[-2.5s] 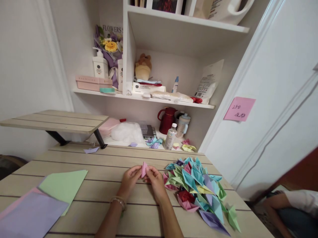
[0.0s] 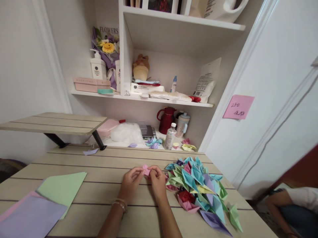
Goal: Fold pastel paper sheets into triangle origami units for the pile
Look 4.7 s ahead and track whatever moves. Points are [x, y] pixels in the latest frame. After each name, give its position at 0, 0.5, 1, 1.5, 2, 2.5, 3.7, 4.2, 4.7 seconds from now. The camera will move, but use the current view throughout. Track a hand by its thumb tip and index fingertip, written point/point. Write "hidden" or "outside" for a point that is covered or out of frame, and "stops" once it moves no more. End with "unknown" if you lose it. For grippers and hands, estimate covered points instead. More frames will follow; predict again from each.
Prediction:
pink folded origami unit: [146, 171] [142, 175] [139, 174] [142, 171] [136, 167] [148, 162] [162, 168] stops
lavender paper sheet: [30, 218] [30, 218] [30, 218] [30, 218] [30, 218] [30, 218] hidden [55, 205] [135, 169]
left hand: [144, 173]/[145, 172] [143, 173]/[144, 172] [140, 168]/[139, 167] [138, 168]/[136, 167] [135, 167]/[131, 163] [135, 166]/[136, 163] [133, 168]/[133, 167] [133, 169]/[132, 165] unknown
right hand: [151, 171]/[149, 170] [147, 172]/[144, 171] [143, 174]/[141, 175] [142, 173]/[142, 173] [145, 171]/[143, 171] [150, 169]/[149, 169] unknown

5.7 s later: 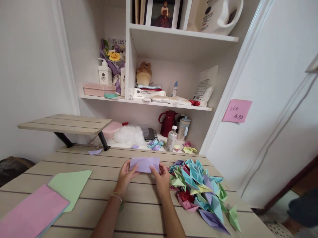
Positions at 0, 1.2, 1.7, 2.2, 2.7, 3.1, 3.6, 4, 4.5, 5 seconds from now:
lavender paper sheet: [145, 165] [139, 161] [137, 161] [142, 162] [144, 160] [143, 164] [144, 164] [142, 167] [143, 168] [142, 172]
left hand: [138, 166]/[134, 162] [143, 172]/[142, 162] [138, 171]/[138, 172] [139, 168]/[133, 159] [142, 169]/[143, 168] [141, 171]/[141, 163] [142, 170]/[140, 166] [140, 169]/[138, 169] stops
right hand: [153, 168]/[155, 163] [151, 170]/[148, 164] [145, 173]/[146, 168] [149, 170]/[150, 166] [148, 170]/[149, 169] [143, 176]/[145, 166] [150, 169]/[152, 165] [147, 171]/[147, 172] [149, 169]/[148, 169] [147, 171]/[144, 169]

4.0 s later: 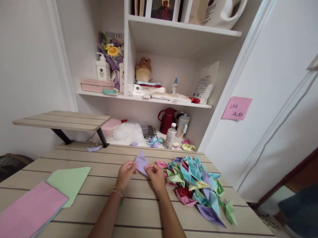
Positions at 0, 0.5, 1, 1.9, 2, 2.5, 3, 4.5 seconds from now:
lavender paper sheet: [141, 163] [142, 165] [141, 168] [143, 175] [140, 175] [144, 169] [144, 170] [141, 173]
left hand: [139, 165]/[137, 166] [138, 164]/[139, 164] [138, 164]/[139, 165] [141, 167]/[142, 166] [140, 166]/[141, 165] [143, 170]/[142, 165] stops
right hand: [146, 168]/[146, 169] [148, 165]/[147, 165] [146, 168]/[143, 165] [149, 173]/[146, 169] [146, 175]/[144, 170] [148, 170]/[147, 165] [149, 166]/[149, 169] [146, 167]/[148, 165]

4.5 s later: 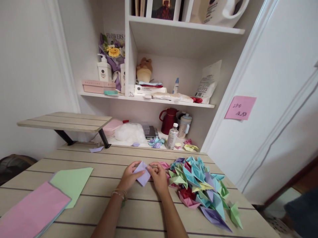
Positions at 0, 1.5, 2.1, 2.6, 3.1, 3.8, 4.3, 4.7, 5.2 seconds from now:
lavender paper sheet: [143, 174] [144, 167] [143, 167] [143, 170] [141, 171] [142, 166] stops
right hand: [148, 168]/[150, 166] [147, 170]/[147, 169] [148, 169]/[146, 169] [147, 169]/[146, 168] [146, 171]/[145, 170] [147, 170]/[146, 166] [148, 169]/[145, 168] [149, 172]/[145, 166] [145, 174]/[141, 168]

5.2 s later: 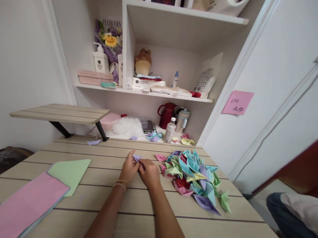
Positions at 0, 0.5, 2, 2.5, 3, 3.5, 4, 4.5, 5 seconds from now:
lavender paper sheet: [137, 159] [134, 158] [142, 159] [142, 161] [140, 164] [142, 163] [143, 164] [141, 166] [142, 164]
left hand: [139, 163]/[136, 152] [137, 160]/[137, 155] [138, 159]/[138, 158] [140, 161]/[141, 158] [139, 159]/[141, 160] [140, 161]/[140, 161] [141, 161]/[140, 157] [142, 161]/[140, 161] [141, 161]/[140, 161]
right hand: [142, 166]/[139, 160] [140, 166]/[135, 160] [145, 163]/[145, 157] [146, 162]/[146, 158] [146, 162]/[145, 163] [147, 161]/[147, 158] [147, 161]/[147, 156] [146, 161]/[145, 155] [147, 158]/[147, 153]

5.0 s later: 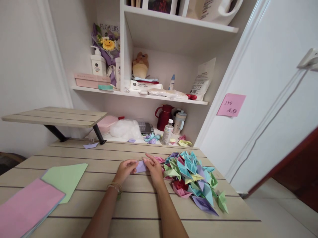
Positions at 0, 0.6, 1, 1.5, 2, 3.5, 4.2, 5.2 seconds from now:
lavender paper sheet: [141, 167] [141, 157] [141, 160] stops
right hand: [145, 161]/[145, 156] [145, 161]/[144, 160] [144, 163]/[144, 161] [143, 165]/[143, 161] [145, 161]/[144, 164] [143, 163]/[141, 161] [142, 166]/[140, 162] [143, 163]/[144, 157]

